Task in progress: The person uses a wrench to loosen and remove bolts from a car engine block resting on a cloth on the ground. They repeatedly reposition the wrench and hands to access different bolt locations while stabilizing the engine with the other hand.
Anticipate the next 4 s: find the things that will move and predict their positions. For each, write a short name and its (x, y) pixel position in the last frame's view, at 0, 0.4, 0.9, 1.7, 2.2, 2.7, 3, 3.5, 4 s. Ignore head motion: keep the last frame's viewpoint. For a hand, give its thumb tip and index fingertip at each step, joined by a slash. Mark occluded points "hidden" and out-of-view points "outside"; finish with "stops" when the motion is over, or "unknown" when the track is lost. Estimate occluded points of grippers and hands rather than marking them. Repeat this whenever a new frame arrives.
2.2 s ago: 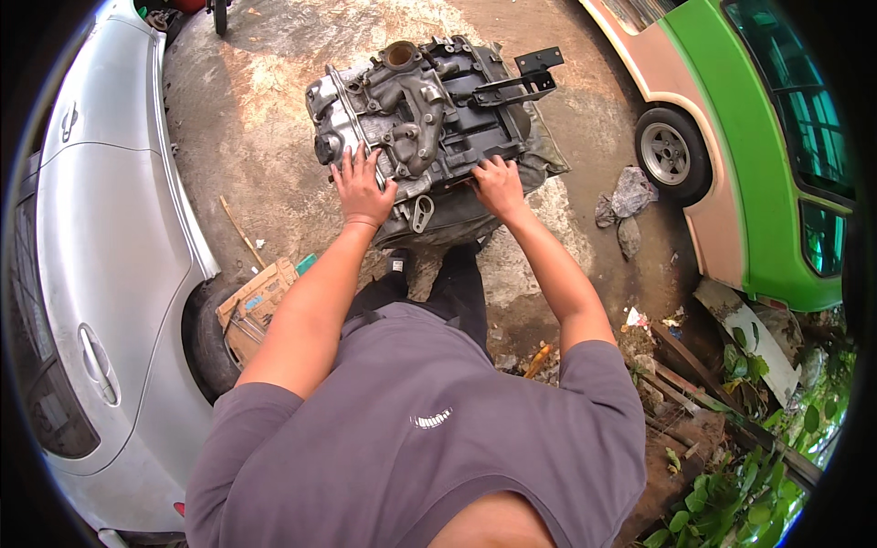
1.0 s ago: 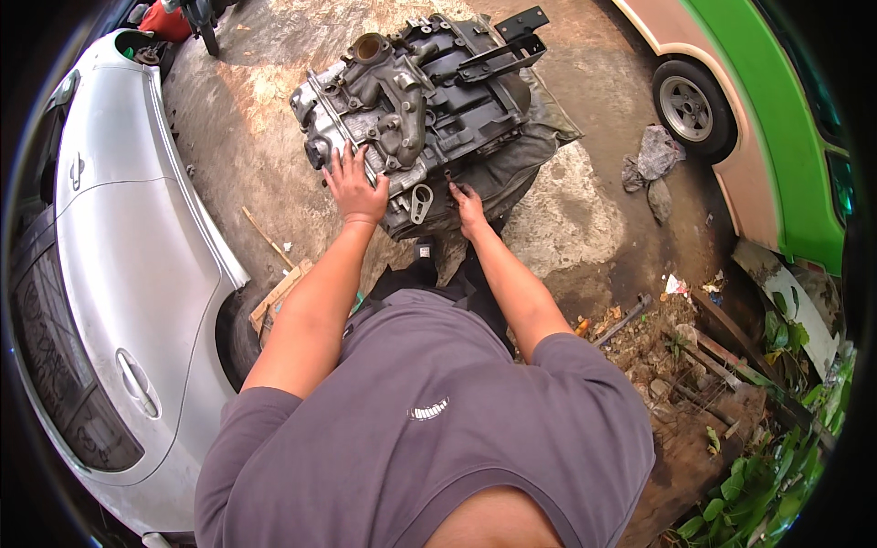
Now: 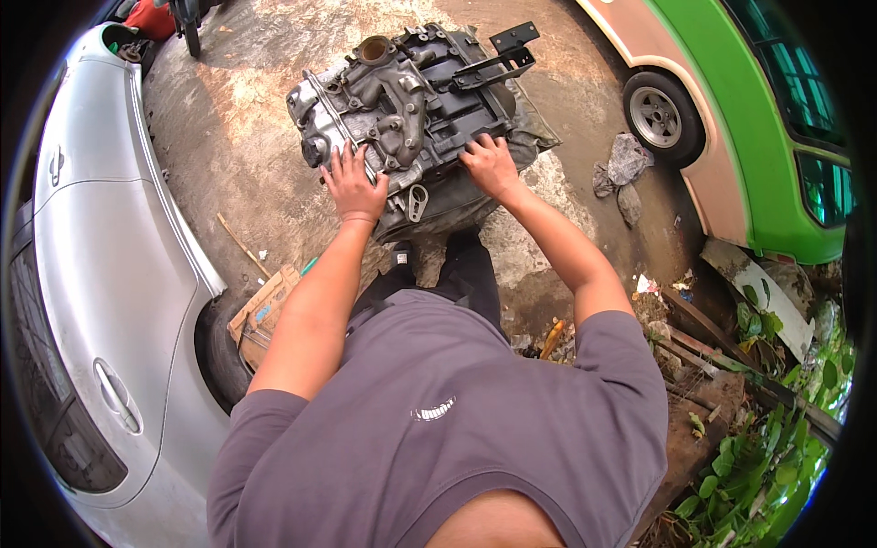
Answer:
metal combination wrench: (454, 166) (475, 171) (446, 190) (436, 192) (449, 175) (457, 172) (475, 179) (446, 190) (435, 192)
right hand: (468, 163)/(468, 160) (488, 178)/(490, 173) (448, 193)/(442, 194) (436, 187)/(427, 190) (454, 177)/(464, 169) (475, 178)/(468, 168) (479, 189)/(477, 184) (447, 188)/(441, 195) (435, 188)/(424, 187)

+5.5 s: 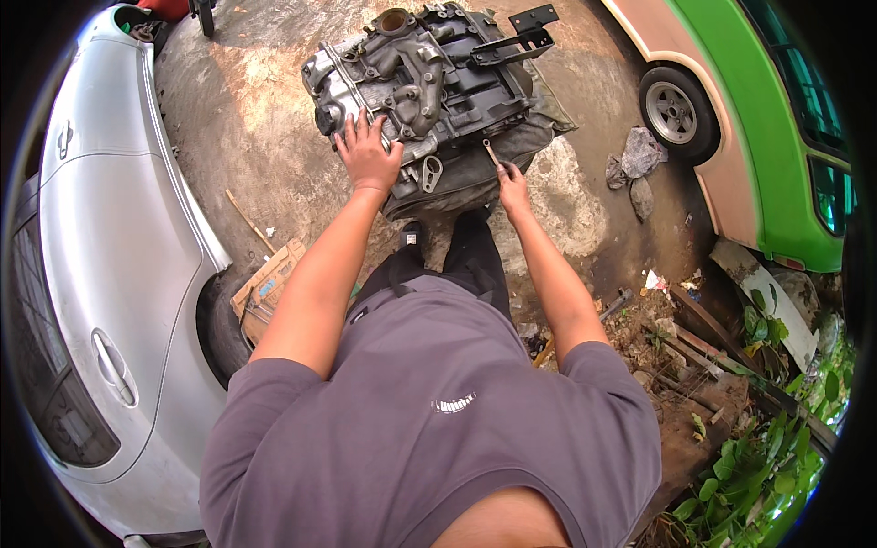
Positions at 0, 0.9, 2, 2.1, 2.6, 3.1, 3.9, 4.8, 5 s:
metal combination wrench: (495, 158) (444, 170) (485, 151) (490, 160) (462, 163) (452, 166) (465, 149) (453, 167) (451, 170)
right hand: (497, 164)/(497, 163) (445, 164)/(432, 168) (492, 158)/(495, 151) (494, 168)/(493, 162) (462, 161)/(456, 172) (451, 159)/(445, 165) (472, 152)/(477, 143) (454, 161)/(441, 172) (450, 161)/(432, 169)

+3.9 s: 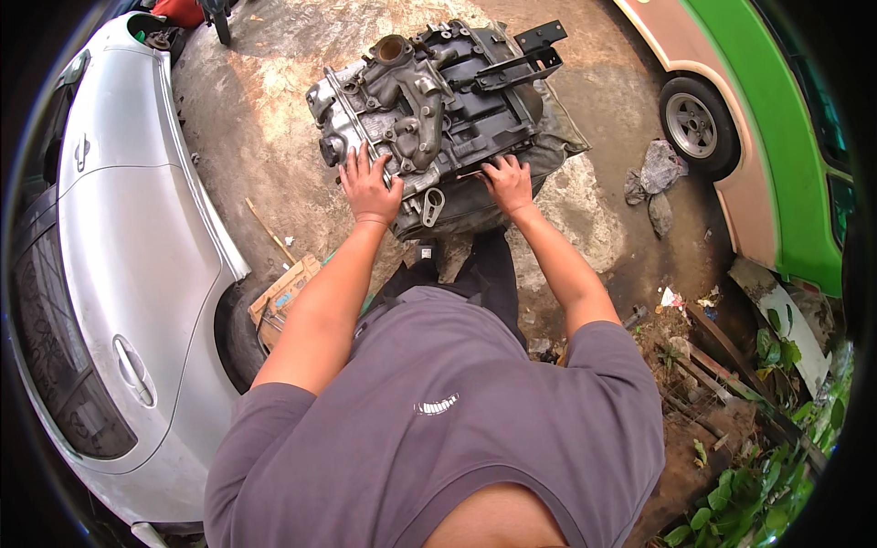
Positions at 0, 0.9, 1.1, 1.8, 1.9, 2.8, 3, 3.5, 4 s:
metal combination wrench: (473, 174) (462, 191) (460, 193) (476, 178) (477, 176) (489, 176) (491, 167) (505, 155) (467, 169)
right hand: (479, 177)/(485, 167) (463, 184)/(450, 195) (459, 185)/(442, 191) (476, 182)/(490, 174) (479, 179)/(493, 172) (462, 173)/(470, 172) (460, 171)/(472, 171) (481, 172)/(488, 168) (441, 197)/(453, 188)

